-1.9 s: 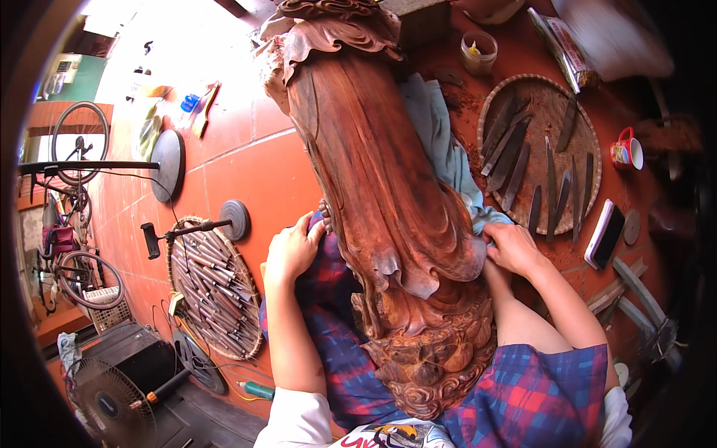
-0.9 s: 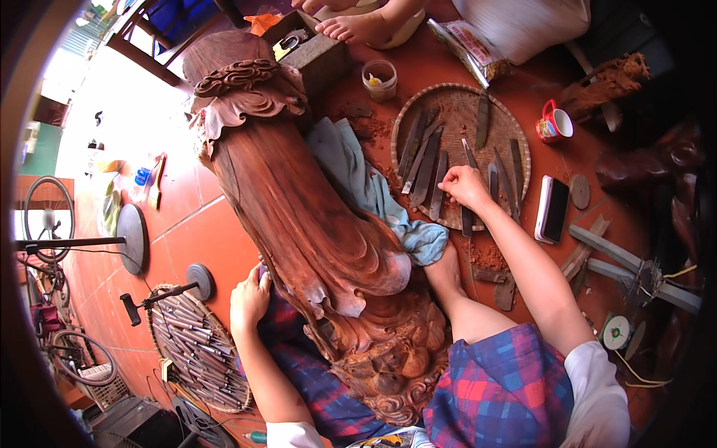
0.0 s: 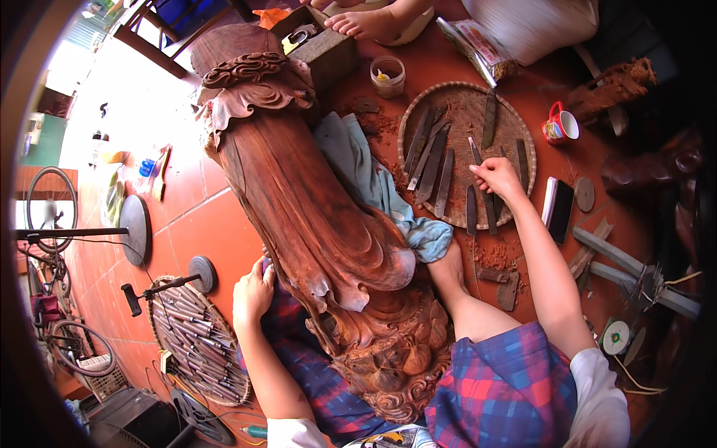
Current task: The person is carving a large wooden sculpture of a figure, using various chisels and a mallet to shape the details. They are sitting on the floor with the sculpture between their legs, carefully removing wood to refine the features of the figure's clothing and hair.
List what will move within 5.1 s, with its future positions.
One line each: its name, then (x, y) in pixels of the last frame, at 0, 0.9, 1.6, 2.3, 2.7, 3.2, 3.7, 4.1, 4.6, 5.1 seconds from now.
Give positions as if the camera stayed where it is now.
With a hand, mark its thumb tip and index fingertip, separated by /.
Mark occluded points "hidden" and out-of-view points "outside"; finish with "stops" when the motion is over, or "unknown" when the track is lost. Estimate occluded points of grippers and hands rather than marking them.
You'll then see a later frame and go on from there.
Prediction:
long pointed steel blade: (481, 175) (482, 180) (481, 184) (457, 182) (458, 189) stops
short flat steel blade: (472, 211) (472, 211) (472, 211) (472, 211) (471, 207) (479, 182) stops
right hand: (470, 168)/(478, 176) (483, 165)/(480, 167) (485, 190)/(493, 187) (461, 188)/(469, 198) (474, 202)/(477, 202) (459, 195)/(464, 195) (487, 191)/(494, 196) (476, 191)/(486, 192) (491, 170)/(495, 172) (441, 161)/(449, 171)

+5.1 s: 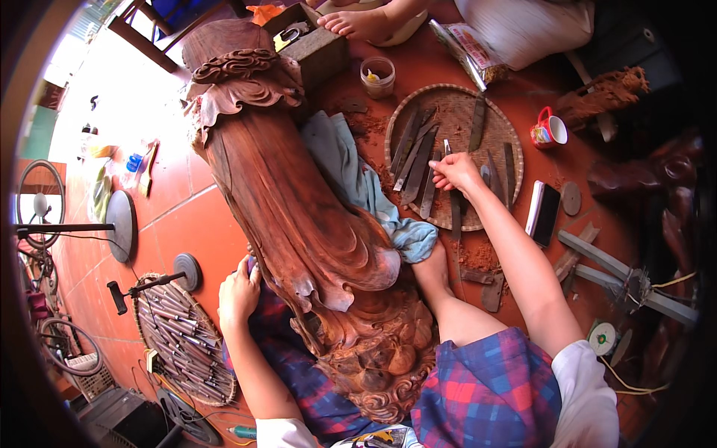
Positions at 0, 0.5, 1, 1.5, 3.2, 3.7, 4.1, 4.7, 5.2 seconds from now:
narrow angle-tipped steel scraper: (408, 161) (408, 161) (409, 162) (419, 179) (246, 275) (242, 267) (239, 270) (235, 243) (249, 267)
left hand: (256, 268)/(245, 259) (256, 268)/(246, 260) (260, 265)/(247, 257) (263, 264)/(247, 258) (315, 287)/(308, 279) (308, 273)/(296, 265) (308, 267)/(297, 267) (298, 256)/(286, 255) (304, 269)/(293, 270)
right hand: (428, 163)/(435, 173) (418, 172)/(423, 174) (402, 164)/(410, 169) (413, 165)/(413, 172) (206, 259)/(275, 297) (208, 245)/(268, 282) (200, 239)/(269, 277) (197, 219)/(266, 263) (209, 241)/(278, 272)

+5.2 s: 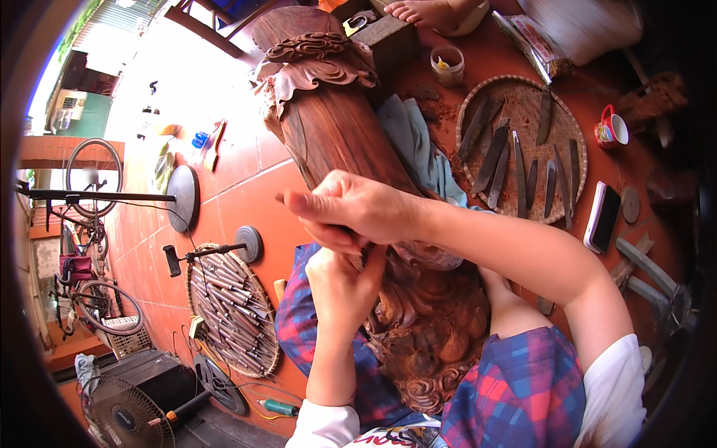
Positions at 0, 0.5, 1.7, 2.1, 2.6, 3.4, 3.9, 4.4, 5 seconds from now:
narrow angle-tipped steel scraper: (322, 230) (311, 222) (320, 251) (319, 238) (308, 238) (367, 266) (540, 210) (520, 212) (492, 148)
left hand: (374, 242)/(363, 242) (370, 236)/(360, 238) (374, 256)/(367, 243) (382, 258)/(371, 244) (371, 249)/(361, 236) (379, 274)/(366, 256) (309, 247)/(295, 244) (338, 250)/(315, 247) (334, 250)/(311, 245)
right hand: (289, 194)/(351, 236) (273, 188)/(341, 231) (266, 225)/(299, 278) (286, 204)/(306, 255) (267, 204)/(299, 251) (341, 296)/(354, 284) (563, 148)/(513, 228) (498, 163)/(500, 165) (479, 145)/(484, 148)

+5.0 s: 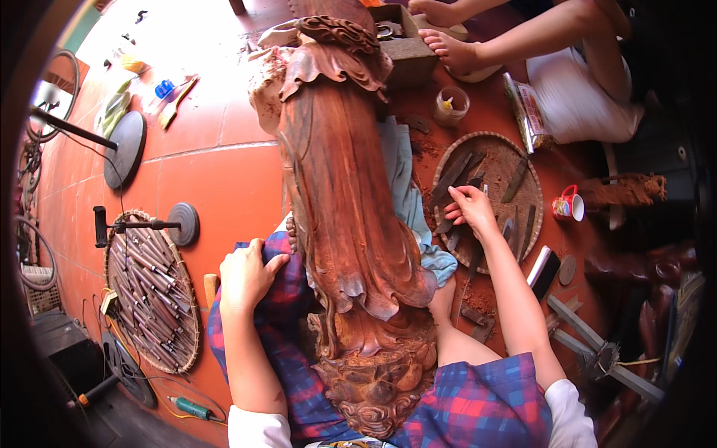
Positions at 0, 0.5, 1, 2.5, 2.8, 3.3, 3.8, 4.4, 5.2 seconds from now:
round-tipped flat steel scraper: (467, 223) (467, 223) (460, 229) (401, 225) (392, 221) (406, 237) (414, 216) (425, 228) (513, 208)
left hand: (285, 259)/(259, 246) (282, 258)/(256, 247) (286, 257)/(258, 248) (298, 252)/(271, 245) (300, 251)/(272, 243) (298, 252)/(270, 245) (298, 250)/(271, 237) (299, 251)/(271, 241) (293, 254)/(270, 239)
right hand: (450, 188)/(452, 192) (484, 232)/(486, 237) (459, 214)/(464, 223) (385, 202)/(392, 200) (376, 193)/(386, 197) (383, 212)/(398, 224) (383, 196)/(394, 204) (382, 207)/(400, 222) (491, 177)/(488, 200)

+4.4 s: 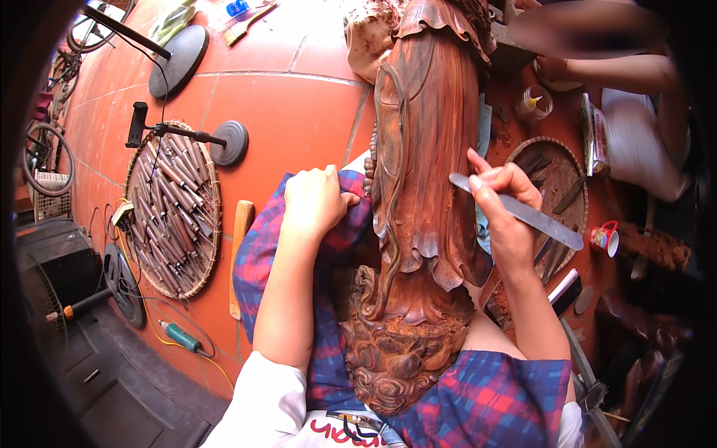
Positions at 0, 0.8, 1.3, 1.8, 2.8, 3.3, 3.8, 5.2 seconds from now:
long pointed steel blade: (572, 222) (572, 222) (572, 222) (552, 239) (633, 187) (599, 167) (572, 141) (572, 139)
round-tipped flat steel scraper: (516, 209) (586, 219) (508, 236) stops
left hand: (356, 200)/(328, 182) (349, 201)/(327, 179) (343, 201)/(319, 179) (351, 201)/(323, 180) (532, 335)/(569, 280) (539, 281)/(564, 216) (535, 254)/(552, 187) (543, 256)/(553, 174)
right hand: (474, 177)/(488, 197) (575, 184)/(566, 204) (503, 231)/(501, 240) (515, 247)/(523, 252) (509, 180)/(489, 161) (473, 191)/(479, 180) (468, 171)/(473, 169) (475, 173)/(480, 171)

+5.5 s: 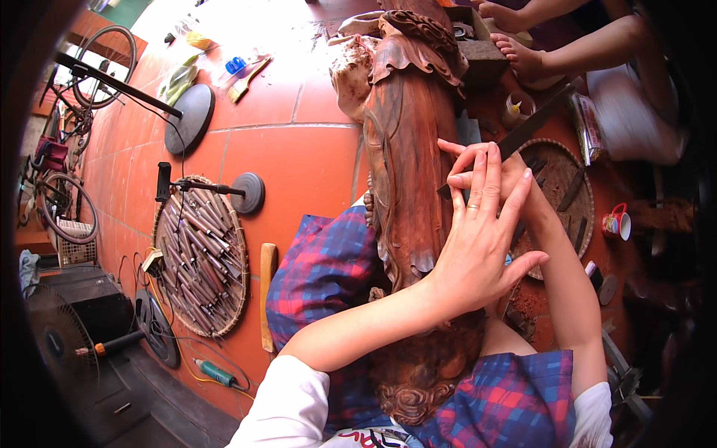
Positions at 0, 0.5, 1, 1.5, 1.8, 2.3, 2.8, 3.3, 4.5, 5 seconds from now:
long pointed steel blade: (513, 139) (530, 143) (599, 179) (542, 229) (536, 230) stops
left hand: (539, 263)/(528, 180) (536, 256)/(533, 174) (443, 212)/(451, 170) (347, 203)/(329, 182) (363, 203)/(348, 185) (347, 198)/(331, 174) (360, 208)/(350, 184) (356, 206)/(345, 186) (233, 295)/(251, 289) unknown
right hand: (453, 190)/(457, 186) (469, 154)/(471, 148) (572, 159)/(556, 173) (525, 247)/(532, 250) (525, 257)/(531, 253) (490, 293)/(489, 291) (488, 284)/(494, 288) (484, 282)/(487, 292) (481, 278)/(487, 293) (478, 279)/(480, 290)

